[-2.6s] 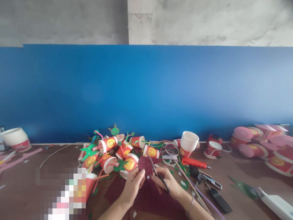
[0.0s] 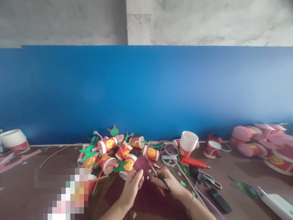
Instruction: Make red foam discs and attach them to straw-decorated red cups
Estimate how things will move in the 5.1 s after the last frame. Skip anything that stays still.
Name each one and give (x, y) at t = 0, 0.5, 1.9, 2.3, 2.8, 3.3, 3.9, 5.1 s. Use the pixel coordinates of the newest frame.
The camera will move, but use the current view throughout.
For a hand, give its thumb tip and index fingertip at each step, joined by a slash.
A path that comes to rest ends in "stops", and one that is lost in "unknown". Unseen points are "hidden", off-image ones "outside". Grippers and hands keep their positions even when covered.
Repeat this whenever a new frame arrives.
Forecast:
right hand: (149, 180)/(154, 186) (151, 180)/(154, 186) (145, 184)/(150, 187) (146, 184)/(150, 186) (146, 184)/(152, 187) (146, 184)/(151, 186) (147, 182)/(153, 187) (148, 185)/(153, 189)

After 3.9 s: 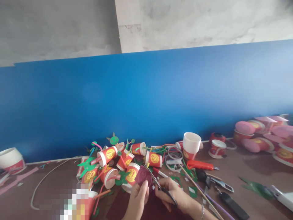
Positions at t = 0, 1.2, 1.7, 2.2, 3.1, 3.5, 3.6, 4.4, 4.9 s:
left hand: (147, 180)/(143, 195) (149, 183)/(145, 194) (147, 180)/(146, 191) (148, 180)/(149, 188) (147, 180)/(145, 191) (146, 180)/(146, 188) stops

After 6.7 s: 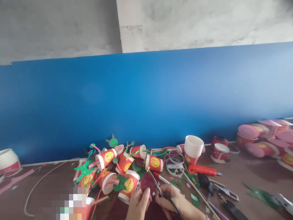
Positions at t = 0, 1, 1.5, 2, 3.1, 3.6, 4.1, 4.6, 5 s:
left hand: (149, 188)/(148, 201) (147, 185)/(148, 200) (147, 185)/(146, 201) (147, 186)/(145, 202) (150, 192)/(154, 197) (149, 189)/(150, 202) (148, 187)/(146, 201) (147, 187)/(142, 200) (145, 184)/(140, 197)
right hand: (154, 201)/(158, 205) (155, 200)/(158, 205) (155, 201)/(161, 206) (156, 200)/(161, 205) (155, 199)/(160, 203) (155, 200)/(160, 206) (157, 202)/(157, 196) stops

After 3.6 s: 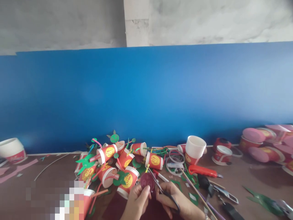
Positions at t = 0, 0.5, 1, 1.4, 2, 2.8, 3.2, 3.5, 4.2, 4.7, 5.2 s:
black-handled scissors: (162, 192) (162, 192) (162, 192) (162, 191) (163, 181) (159, 191) stops
left hand: (148, 186)/(148, 199) (148, 184)/(144, 197) (146, 184)/(141, 196) (145, 181)/(139, 194) (152, 187)/(153, 195) (143, 180)/(139, 194) (143, 180)/(138, 194) (143, 180)/(138, 193) (142, 179)/(140, 197) (144, 181)/(141, 200) (144, 181)/(141, 199)
right hand: (154, 197)/(158, 203) (156, 199)/(156, 193) (156, 199)/(156, 193) (155, 196)/(154, 193) (157, 184)/(158, 186) (149, 197)/(154, 200) (150, 196)/(155, 200) (150, 196)/(157, 200) (149, 196)/(154, 202) (150, 196)/(155, 201) (150, 196)/(156, 200)

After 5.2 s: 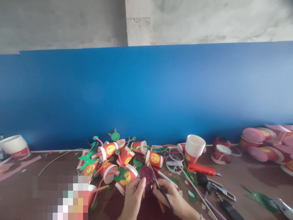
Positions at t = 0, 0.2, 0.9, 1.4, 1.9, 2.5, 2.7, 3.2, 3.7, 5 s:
black-handled scissors: (158, 186) (160, 186) (169, 174) (172, 173) (162, 179) (155, 179) (155, 180) (154, 183) (156, 178) (162, 171)
dark red foam disc: (146, 175) (146, 175) (153, 193) hidden hidden hidden hidden hidden hidden (152, 193)
red paper cup with green decoration: (127, 178) (127, 178) (127, 178) (127, 178) (127, 178) (127, 178) (127, 178) (127, 178) (130, 175) (133, 186)
left hand: (144, 178)/(141, 195) (144, 177)/(141, 193) (148, 184)/(146, 195) (146, 196)/(153, 183) (142, 195)/(151, 181) (145, 191)/(153, 186) (145, 191)/(154, 188) (144, 190)/(153, 180) (133, 178)/(135, 166) (140, 166)/(134, 171)
right hand: (149, 192)/(156, 196) (151, 188)/(156, 193) (162, 172)/(163, 177) (165, 171)/(165, 173) (156, 182)/(165, 182) (160, 185)/(158, 179) (161, 185)/(157, 181) (161, 189)/(156, 185) (161, 183)/(156, 178) (163, 176)/(160, 170)

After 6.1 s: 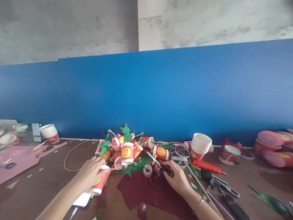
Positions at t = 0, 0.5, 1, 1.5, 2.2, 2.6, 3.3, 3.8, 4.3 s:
dark red foam disc: (156, 176) (156, 176) (156, 176) (156, 176) (156, 176) (156, 176) (156, 176) (159, 186) (168, 170)
red paper cup with orange and green straws: (99, 180) (113, 180) (160, 168) (159, 170) (158, 173) (164, 182) (149, 158) (152, 161) (161, 174)
left hand: (106, 167)/(106, 168) (122, 165)/(120, 169) (160, 173)/(163, 171) (161, 173)/(161, 164) (163, 173)/(158, 157) (171, 188)/(168, 160) (151, 154)/(141, 143) (154, 157)/(146, 146) (161, 165)/(158, 163)
right hand: (166, 171)/(162, 167) (167, 171)/(162, 168) (158, 180)/(155, 163) (165, 173)/(157, 163) (173, 160)/(165, 159) (168, 161)/(162, 162) (164, 172)/(162, 179) (165, 194)/(159, 186) (166, 164)/(168, 169)

